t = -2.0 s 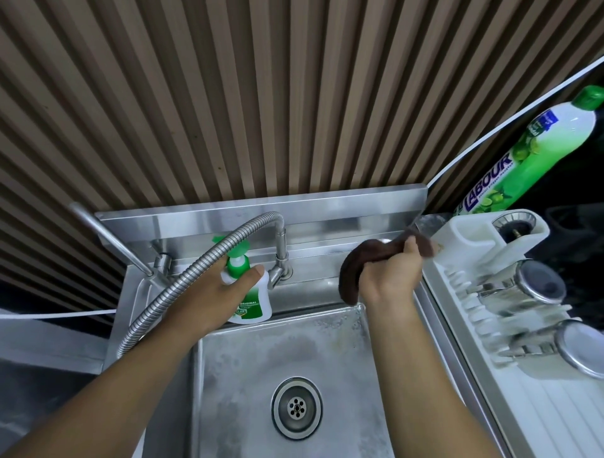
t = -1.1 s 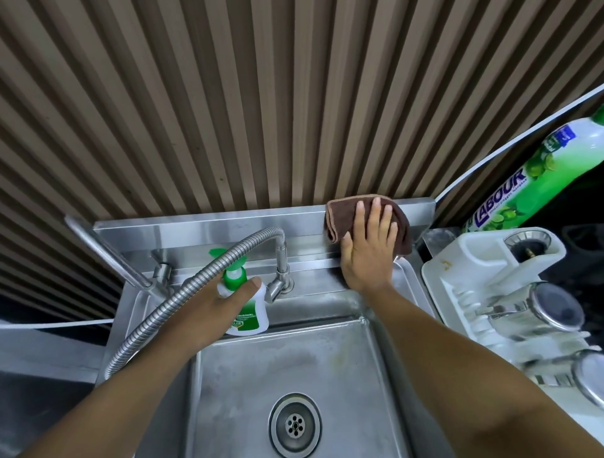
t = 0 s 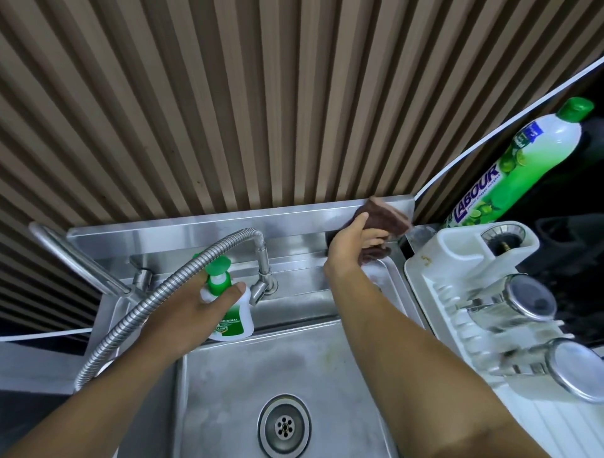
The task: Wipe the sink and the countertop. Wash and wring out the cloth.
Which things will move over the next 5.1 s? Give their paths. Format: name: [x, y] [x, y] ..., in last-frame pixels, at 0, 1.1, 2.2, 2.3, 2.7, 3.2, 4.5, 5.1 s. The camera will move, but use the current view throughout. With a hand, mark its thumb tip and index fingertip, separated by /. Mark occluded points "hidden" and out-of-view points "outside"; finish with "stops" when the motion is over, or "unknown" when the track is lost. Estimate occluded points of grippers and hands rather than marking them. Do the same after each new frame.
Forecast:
brown cloth: [379, 225] [371, 267] [408, 336] [408, 338] [392, 298] [408, 295] [422, 406] outside
white soap bottle with green pump: [228, 310] [234, 328] [347, 254] [348, 251] [346, 255] [344, 254] stops
left hand: [240, 282]/[232, 293] [246, 303]/[235, 307] [369, 239]/[352, 247] [369, 237]/[352, 245] [369, 239]/[348, 243] [366, 250]/[331, 232] [413, 419]/[397, 355] [328, 442]/[324, 418]
right hand: [367, 213]/[385, 233] [332, 282]/[340, 256] [395, 370]/[396, 332] [396, 375]/[396, 337] [373, 331]/[382, 306] [384, 321]/[385, 283] [411, 398]/[425, 391] outside

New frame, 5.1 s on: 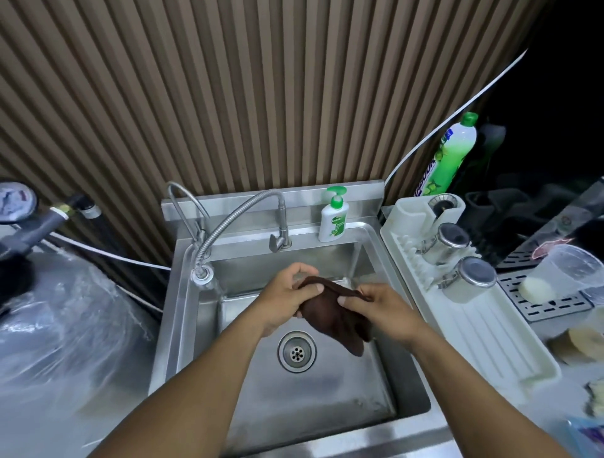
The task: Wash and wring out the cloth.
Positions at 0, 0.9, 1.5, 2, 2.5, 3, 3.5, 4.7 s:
brown cloth: [332, 314] [321, 324] [332, 331] [332, 322] [325, 316] [312, 326] [330, 334] [351, 355]
flexible metal faucet spout: [232, 215] [232, 215] [232, 215] [232, 215] [232, 215] [232, 215] [230, 217] [298, 237]
left hand: [322, 287]/[320, 277] [298, 320]/[261, 278] [308, 324]/[310, 299] [301, 313]/[307, 296] [290, 297]/[302, 299] [265, 304]/[272, 290] [212, 269]/[207, 257] [270, 251]/[276, 266]
right hand: [340, 299]/[354, 312] [332, 305]/[338, 287] [349, 352]/[341, 317] [350, 308]/[358, 316] [331, 324]/[338, 310] [317, 316]/[307, 306] [329, 320]/[322, 308] [351, 344]/[342, 337]

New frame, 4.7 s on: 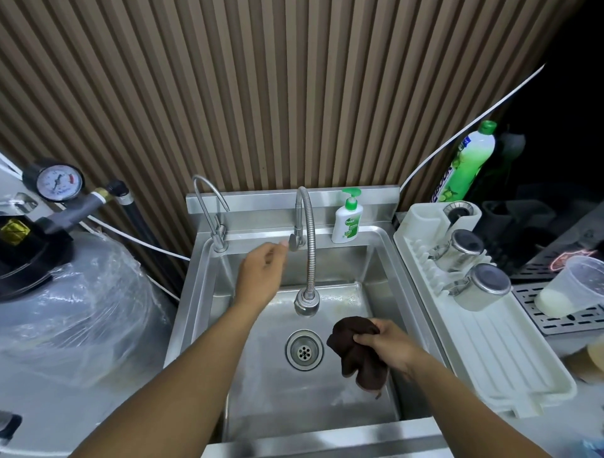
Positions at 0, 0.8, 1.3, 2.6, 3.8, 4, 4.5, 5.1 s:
brown cloth: [357, 351] [330, 357] [328, 355] [307, 334] [310, 348] [308, 337] [302, 331] [307, 339]
left hand: [284, 242]/[289, 258] [297, 237]/[294, 248] [284, 238]/[290, 247] [310, 308]/[305, 308] [313, 312]/[316, 321] [309, 309]/[312, 319] [285, 316]/[295, 315] [304, 308]/[312, 321]
right hand: [357, 340]/[349, 333] [331, 344]/[329, 338] [330, 343]/[329, 338] [304, 311]/[305, 313] [302, 312]/[300, 321] [299, 306]/[298, 316] [319, 317]/[311, 309] [304, 307]/[296, 319]

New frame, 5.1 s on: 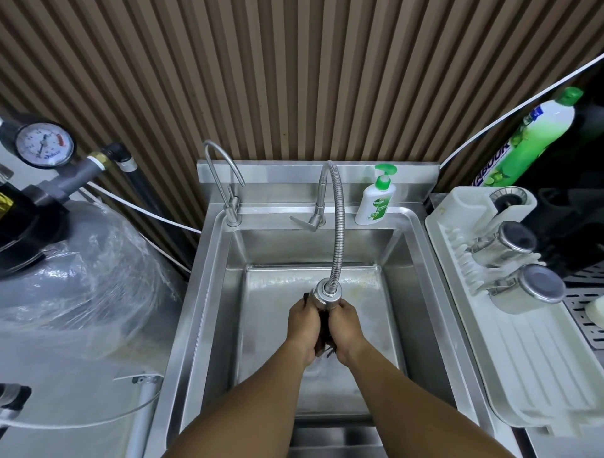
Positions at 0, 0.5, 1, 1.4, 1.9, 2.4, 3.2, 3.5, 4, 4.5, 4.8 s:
left hand: [322, 298]/[330, 311] [335, 295]/[335, 304] [327, 296]/[325, 311] [302, 301]/[313, 302] [312, 302]/[325, 312] [308, 304]/[321, 306] [329, 298]/[332, 303] [329, 303]/[322, 310] [309, 299]/[321, 303] [323, 301]/[330, 306] [315, 302]/[326, 312]
right hand: [322, 297]/[313, 308] [315, 298]/[316, 307] [318, 298]/[313, 310] [343, 304]/[327, 306] [345, 301]/[322, 308] [343, 308]/[331, 311] [311, 301]/[309, 308] [312, 303]/[318, 308] [339, 301]/[319, 303] [326, 299]/[315, 304] [332, 303]/[320, 308]

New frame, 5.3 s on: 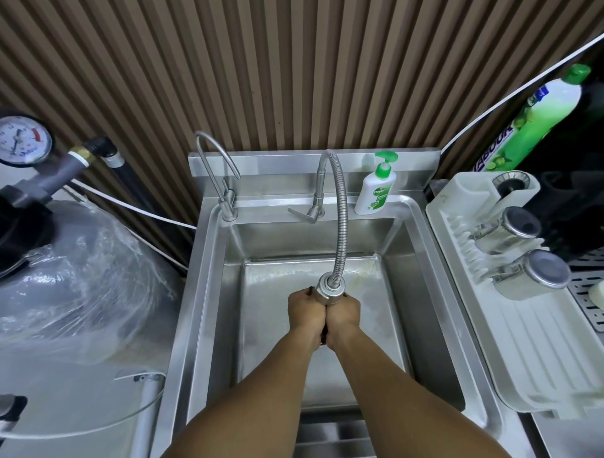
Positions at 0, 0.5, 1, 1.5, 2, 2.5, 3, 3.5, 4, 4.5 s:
brown cloth: [324, 333] [321, 317] [333, 325] [330, 323] [325, 342] [333, 338] [327, 346] [332, 373] [341, 382] [322, 362]
left hand: [333, 297]/[329, 305] [301, 255]/[309, 276] [298, 209]/[299, 211] [294, 224]/[293, 223] [316, 329]/[307, 304] [314, 327]/[312, 319] [323, 369]/[323, 343] [305, 364]/[332, 356] [326, 380]/[333, 358] [315, 373]/[313, 363]
right hand: [316, 293]/[317, 302] [325, 291]/[312, 305] [335, 292]/[320, 308] [331, 288]/[316, 306] [329, 302]/[314, 323] [357, 329]/[330, 318] [336, 363]/[323, 343] [358, 309]/[330, 352] [326, 419]/[325, 403] [323, 375]/[324, 365]

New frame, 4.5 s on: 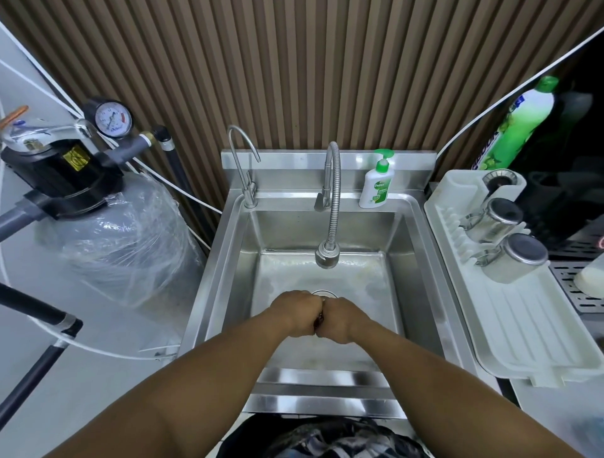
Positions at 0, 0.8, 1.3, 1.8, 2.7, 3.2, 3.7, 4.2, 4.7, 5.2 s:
brown cloth: [319, 319] [330, 316] [332, 335] [325, 322] [336, 317] [344, 332] [326, 325] [327, 313] [330, 313] [332, 313]
left hand: [312, 326]/[310, 319] [311, 309]/[315, 300] [321, 306]/[323, 300] [314, 321]/[314, 319] [316, 313]/[321, 307] [325, 310]/[326, 306] [314, 327]/[318, 320] [314, 328]/[322, 324] [320, 334]/[323, 327] [324, 323]/[327, 321]
right hand: [319, 330]/[321, 324] [335, 281]/[323, 309] [310, 343]/[305, 343] [326, 323]/[329, 320] [318, 299]/[319, 321] [322, 341]/[317, 341] [329, 333]/[328, 329] [335, 314]/[332, 310] [351, 337]/[348, 325] [338, 313]/[335, 300]

